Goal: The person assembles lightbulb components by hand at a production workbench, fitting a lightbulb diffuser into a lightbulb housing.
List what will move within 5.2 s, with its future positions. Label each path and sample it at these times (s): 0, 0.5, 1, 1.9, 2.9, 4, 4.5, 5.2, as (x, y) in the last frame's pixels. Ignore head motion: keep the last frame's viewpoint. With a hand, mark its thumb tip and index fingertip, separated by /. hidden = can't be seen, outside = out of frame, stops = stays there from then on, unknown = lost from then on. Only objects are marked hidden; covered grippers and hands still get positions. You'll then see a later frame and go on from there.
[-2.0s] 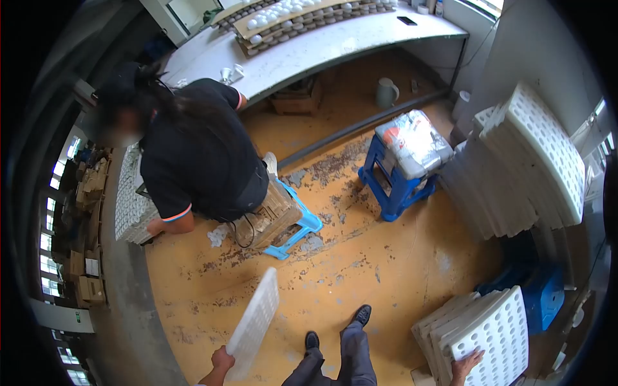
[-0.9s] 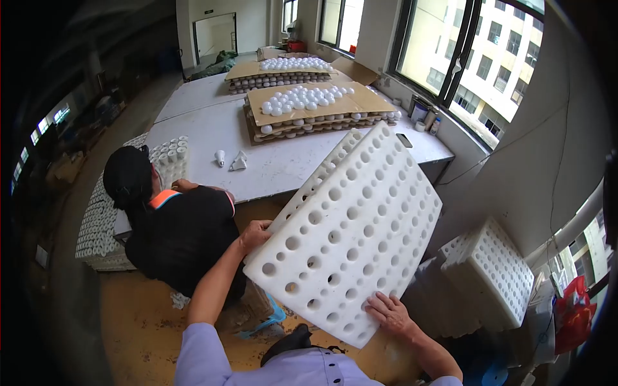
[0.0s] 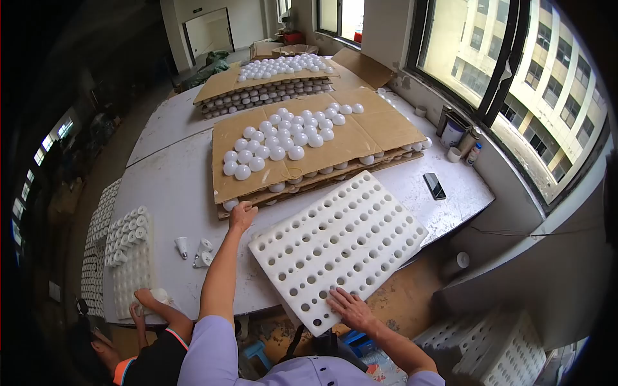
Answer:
white perforated foam tray: (338, 249) (327, 244) (331, 243) (320, 237) stops
large creased cardboard sheet: (319, 138) (319, 138) (319, 138) (319, 138) (300, 135) (314, 125) (309, 131) (316, 133)
left hand: (257, 208)/(250, 204) (277, 279)/(268, 278) (275, 277)/(262, 261) (265, 274)/(257, 264) (240, 191)/(243, 197) (232, 170)/(225, 163) (211, 157)/(205, 147) (200, 153)/(194, 145)
right hand: (342, 312)/(330, 300) (324, 293)/(317, 271) (407, 233)/(415, 236) (392, 236)/(397, 229) (390, 145)/(390, 150) (404, 135)/(405, 128) (420, 127)/(418, 125) (440, 130)/(442, 135)

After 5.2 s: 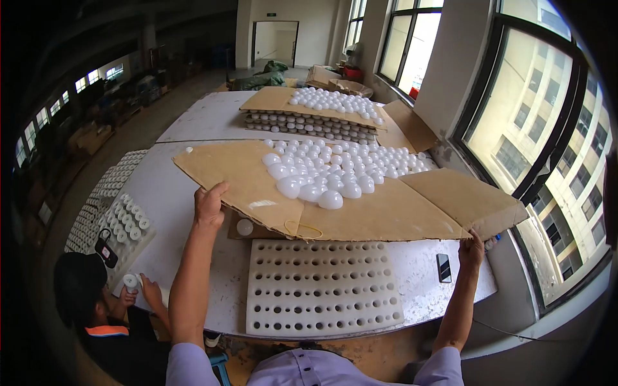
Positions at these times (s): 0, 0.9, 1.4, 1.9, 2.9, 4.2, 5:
large creased cardboard sheet: (352, 203) (348, 213) (352, 230) (344, 254) (352, 269) (443, 204) (480, 170)
batch of white bulb diffusers: (323, 180) (327, 181) (329, 192) (321, 189) (321, 189) hidden hidden
left hand: (226, 183)/(223, 171) (199, 189)/(198, 178) (184, 203)/(185, 190) (168, 228)/(169, 210) (163, 270)/(163, 253) (213, 161)/(203, 134) (522, 57)/(502, 5)
right hand: (473, 229)/(473, 235) (500, 243)/(496, 239) (515, 257)/(510, 253) (526, 273)/(521, 267) (522, 305)/(518, 297) (487, 340)/(482, 323) (485, 274)/(470, 270)

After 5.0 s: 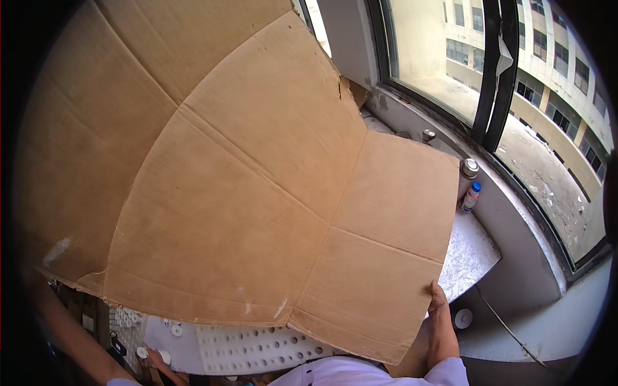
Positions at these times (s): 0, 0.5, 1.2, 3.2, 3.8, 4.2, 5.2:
white perforated foam tray: (266, 349) (266, 349) (266, 349) (266, 349) (266, 349) (266, 349) (212, 346)
large creased cardboard sheet: (241, 193) (325, 158) (414, 78) hidden (324, 85) stops
right hand: (433, 282)/(415, 274) (420, 260)/(419, 238) (457, 172)/(461, 168) unknown

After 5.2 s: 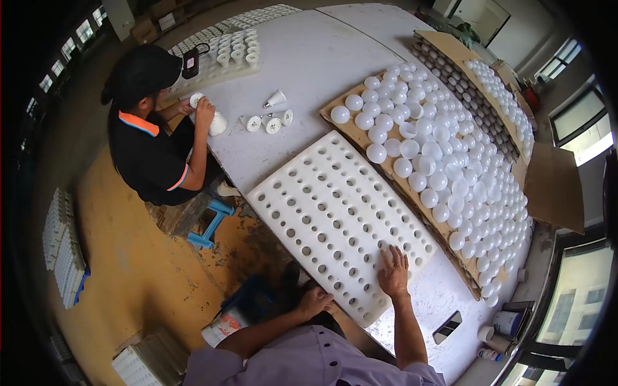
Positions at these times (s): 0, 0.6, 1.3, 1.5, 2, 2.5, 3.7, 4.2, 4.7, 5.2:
white perforated foam tray: (340, 224) (346, 228) (353, 231) (350, 233) (337, 218) (345, 215) stops
white bulb housing: (251, 123) (251, 123) (251, 123) (251, 123) (251, 123) (251, 123) (286, 190) (283, 195) (285, 197) (289, 197)
white dome bulb diffuser: hidden hidden hidden hidden (402, 162) (377, 154) (316, 200) (303, 202) (298, 205) (300, 208)
left hand: (332, 293)/(331, 292) (260, 188)/(259, 188) (268, 189)/(267, 190) (268, 193)/(267, 193) (257, 194)/(261, 192) (241, 134)/(246, 120) (280, 209)/(294, 196) (276, 213)/(287, 200) (279, 216)/(287, 204) (292, 216)/(294, 208)
right hand: (384, 273)/(384, 251) (405, 284)/(407, 279) (414, 284)/(409, 285) (413, 284)/(409, 285) (400, 216)/(410, 206) (372, 162)/(380, 142) (300, 216)/(324, 181) (290, 221)/(305, 185) (283, 222)/(301, 190) (284, 219)/(302, 187)

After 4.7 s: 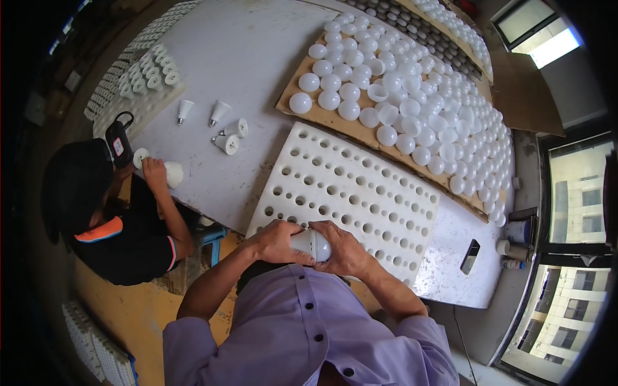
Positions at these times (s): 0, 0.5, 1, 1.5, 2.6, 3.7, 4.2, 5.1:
white bulb housing: (304, 244) (311, 248) (327, 252) (345, 239) (437, 195) stops
white bulb housing: (228, 144) (228, 144) (228, 144) (228, 144) (228, 144) (248, 175) (312, 232) (310, 246)
white dome bulb diffuser: (322, 246) (329, 254) (346, 256) (361, 242) (447, 194) stops
white dome bulb diffuser: hidden hidden hidden (475, 192) (449, 154) (388, 211) (349, 230) (330, 247)
left hand: (306, 263)/(302, 240) (323, 262)/(314, 244) (347, 264)/(327, 255) (361, 257)/(343, 244) (254, 207)/(250, 194) (254, 188)/(256, 170) (315, 255)/(318, 231) (308, 265)/(304, 242)
right hand: (312, 265)/(313, 226) (312, 263)/(319, 230) (332, 263)/(342, 243) (352, 253)/(371, 223) (444, 160)/(450, 153) (375, 226)/(390, 196) (334, 257)/(345, 211) (319, 270)/(320, 225)

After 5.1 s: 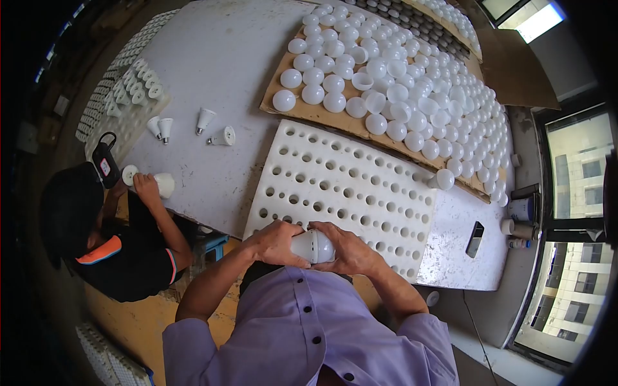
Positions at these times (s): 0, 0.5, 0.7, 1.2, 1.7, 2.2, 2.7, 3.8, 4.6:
white bulb housing: (304, 246) (319, 256) (323, 241) (436, 200) stops
white bulb housing: (224, 137) (224, 137) (224, 137) (224, 137) (224, 137) (224, 137) (238, 155) (305, 248) (329, 267)
white dome bulb diffuser: (323, 247) (338, 259) (342, 244) (445, 201) stops
white dome bulb diffuser: (414, 141) (414, 141) (414, 141) (414, 141) (416, 141) (411, 169) (383, 218) (327, 248) (347, 272)
left hand: (304, 267)/(298, 243) (323, 273)/(316, 253) (331, 259)/(319, 249) (318, 232)/(318, 228) (268, 213)/(264, 203) (212, 154)/(208, 133) (244, 169)/(245, 156) (308, 270)/(303, 243) (333, 287)/(324, 262)
right hand: (316, 270)/(312, 225) (320, 268)/(324, 245) (326, 257)/(332, 231) (435, 203)/(454, 190) (408, 147)/(423, 134) (415, 167)/(413, 159) (370, 231)/(389, 199) (320, 271)/(318, 223) (328, 279)/(334, 257)

